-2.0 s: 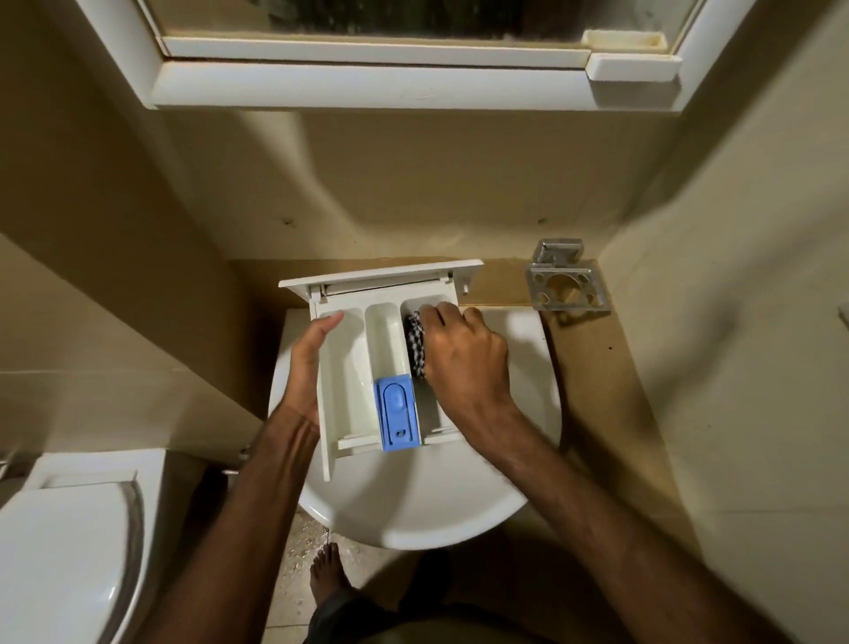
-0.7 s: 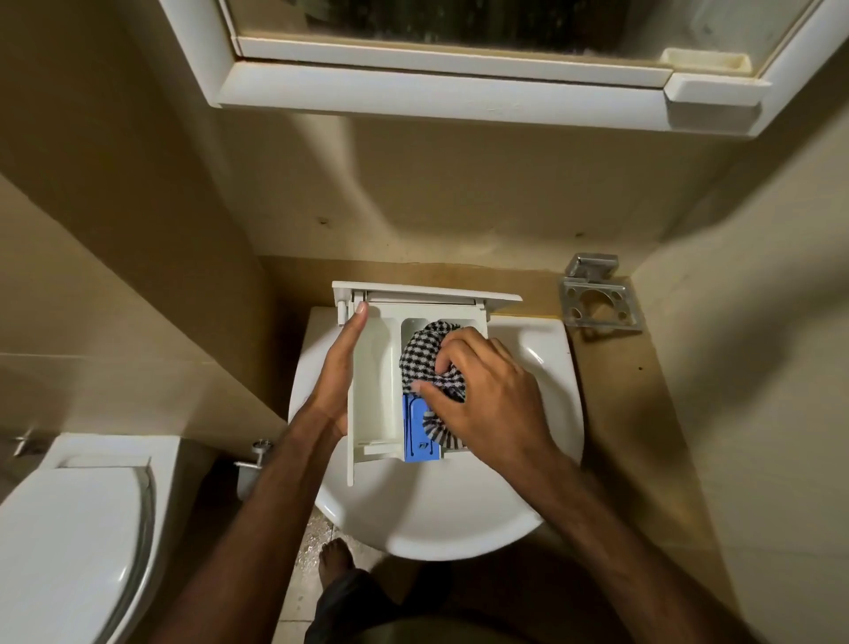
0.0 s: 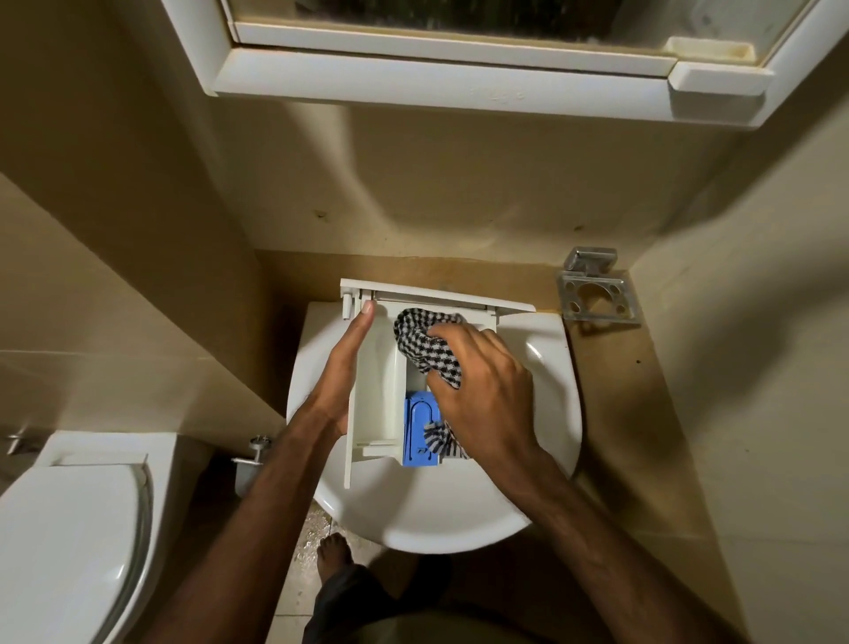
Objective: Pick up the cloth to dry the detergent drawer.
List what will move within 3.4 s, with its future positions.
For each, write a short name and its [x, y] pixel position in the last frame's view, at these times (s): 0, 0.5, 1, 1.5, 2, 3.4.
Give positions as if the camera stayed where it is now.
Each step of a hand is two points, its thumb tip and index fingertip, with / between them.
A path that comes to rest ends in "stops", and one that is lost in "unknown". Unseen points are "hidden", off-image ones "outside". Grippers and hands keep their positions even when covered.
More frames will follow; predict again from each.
white detergent drawer with blue insert: [421, 376] [431, 387] [430, 382] [425, 386] [436, 390] [439, 397]
black and white checkered cloth: [431, 361] [436, 412] [433, 398] [429, 409] [436, 406] [478, 365]
left hand: [374, 300]/[383, 293] [381, 311]/[400, 313] [380, 306]/[408, 310] [368, 308]/[407, 316] [380, 311]/[417, 324] [373, 319]/[407, 321]
right hand: [433, 374]/[435, 335] [436, 377]/[428, 371] [442, 358]/[431, 350] [430, 375]/[423, 336] [441, 365]/[432, 358] [497, 347]/[512, 325]

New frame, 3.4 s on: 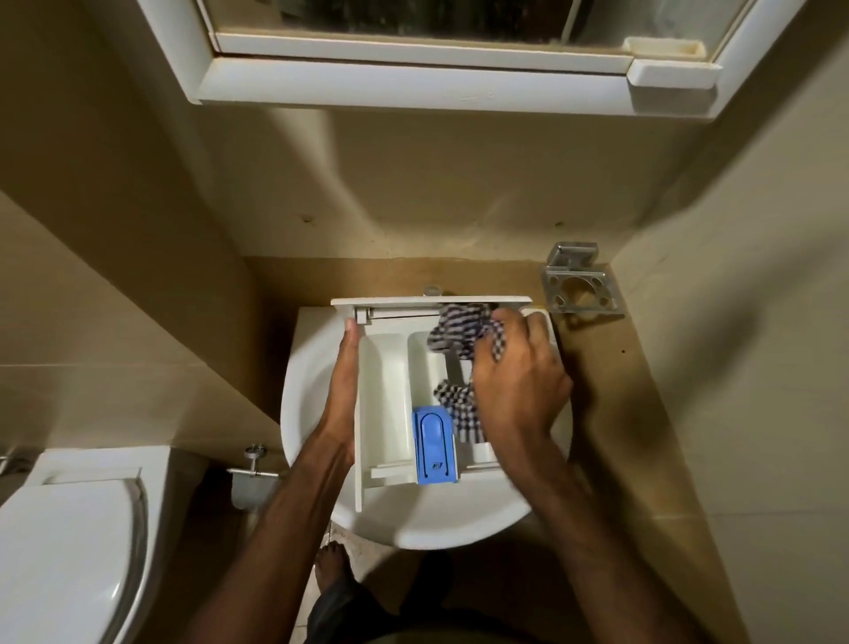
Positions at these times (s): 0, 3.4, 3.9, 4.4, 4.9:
white detergent drawer with blue insert: [428, 392] hidden hidden [413, 312] [410, 320]
black and white checkered cloth: [466, 359] [387, 377] [391, 342] [438, 437] [485, 382]
right hand: [483, 340]/[496, 319] [375, 398]/[370, 361] [388, 382]/[384, 351] [445, 469]/[434, 445] [474, 399]/[479, 372]

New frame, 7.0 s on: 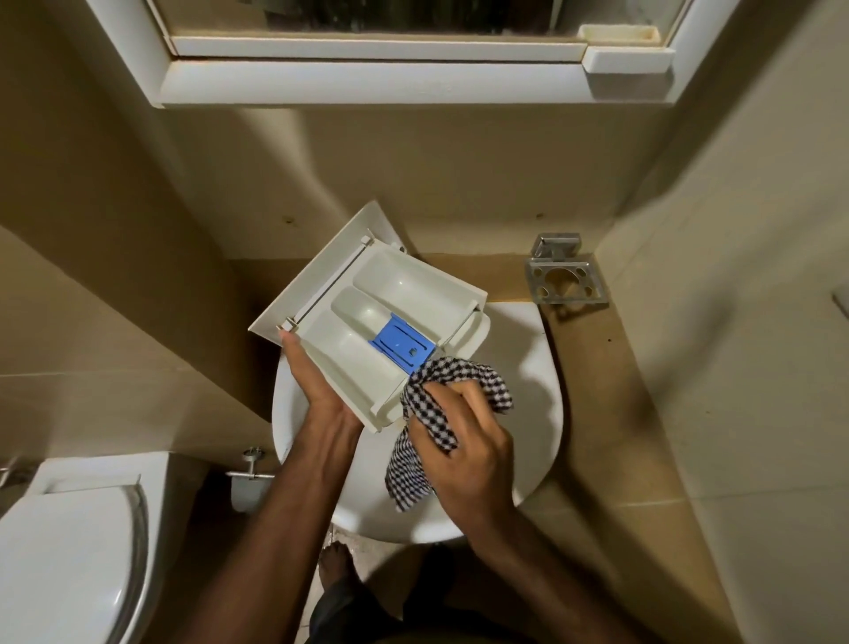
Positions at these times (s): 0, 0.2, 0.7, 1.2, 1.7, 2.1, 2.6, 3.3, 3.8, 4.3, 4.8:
white detergent drawer with blue insert: [374, 324] [378, 331] [368, 332] [400, 351] [420, 373] [422, 386] [424, 388] [411, 378] [400, 371] [410, 374] [417, 383]
black and white checkered cloth: [434, 414] [428, 416] [454, 450] [438, 308] [412, 361] [422, 441] [428, 442] [405, 426] [500, 386] [512, 442] [516, 457]
left hand: [294, 324]/[339, 308] [297, 330]/[345, 312] [290, 329]/[340, 314] [324, 311]/[383, 308] [332, 306]/[350, 287] [341, 321]/[353, 305] [346, 318]/[354, 306] [334, 317]/[341, 307] [325, 315]/[370, 318] [340, 310]/[378, 313] [347, 311]/[390, 318]
right hand: [416, 414]/[428, 389] [402, 444]/[403, 414] [480, 415]/[491, 396] [431, 359]/[425, 326] [390, 365]/[412, 318] [389, 374]/[409, 369] [383, 397]/[410, 377] [389, 389]/[404, 363] [522, 355]/[519, 329] [474, 398]/[471, 398] [477, 410]/[482, 425]

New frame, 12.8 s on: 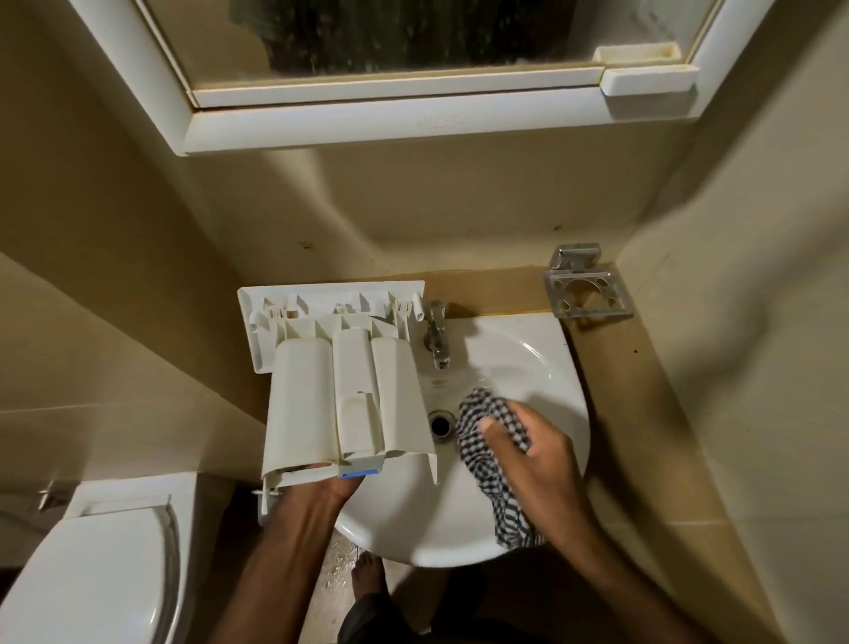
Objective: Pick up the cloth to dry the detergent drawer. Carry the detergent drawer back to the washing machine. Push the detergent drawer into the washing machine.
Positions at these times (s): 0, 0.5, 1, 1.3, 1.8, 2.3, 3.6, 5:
white detergent drawer with blue insert: hidden hidden [406, 430] [391, 442] outside outside hidden hidden
black and white checkered cloth: [494, 458] [610, 213] [561, 279] [578, 285] [578, 285] hidden hidden hidden
right hand: [488, 420]/[485, 402] [608, 268]/[595, 221] [578, 277]/[565, 258] [498, 333]/[482, 334] outside/[269, 613] outside unknown

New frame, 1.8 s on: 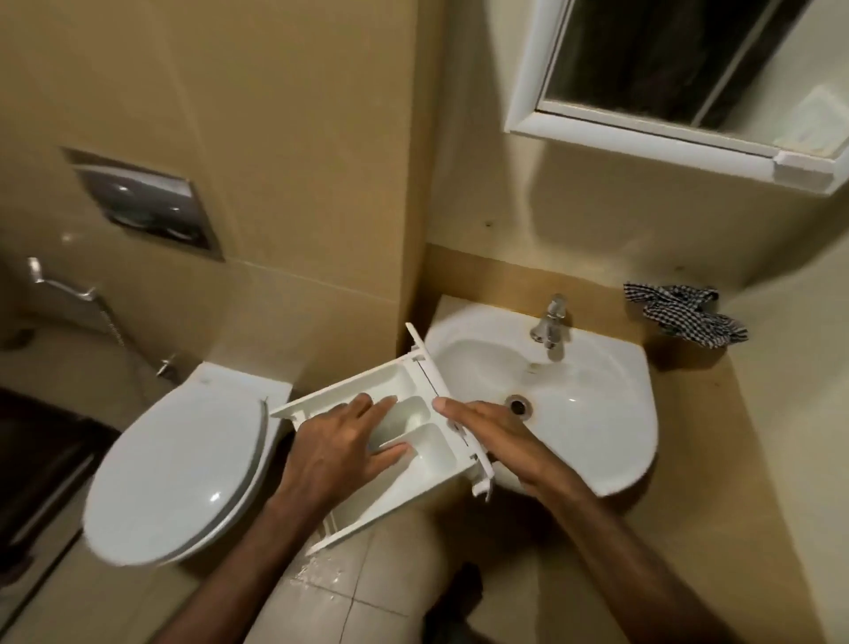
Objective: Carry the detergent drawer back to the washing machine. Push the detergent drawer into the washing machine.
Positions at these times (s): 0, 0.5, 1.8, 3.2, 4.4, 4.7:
white detergent drawer with blue insert: [391, 441] [85, 557] outside outside outside outside
left hand: [407, 449]/[391, 401] outside outside outside outside outside
right hand: [438, 403]/[441, 426] [142, 538]/[161, 550] outside outside outside outside

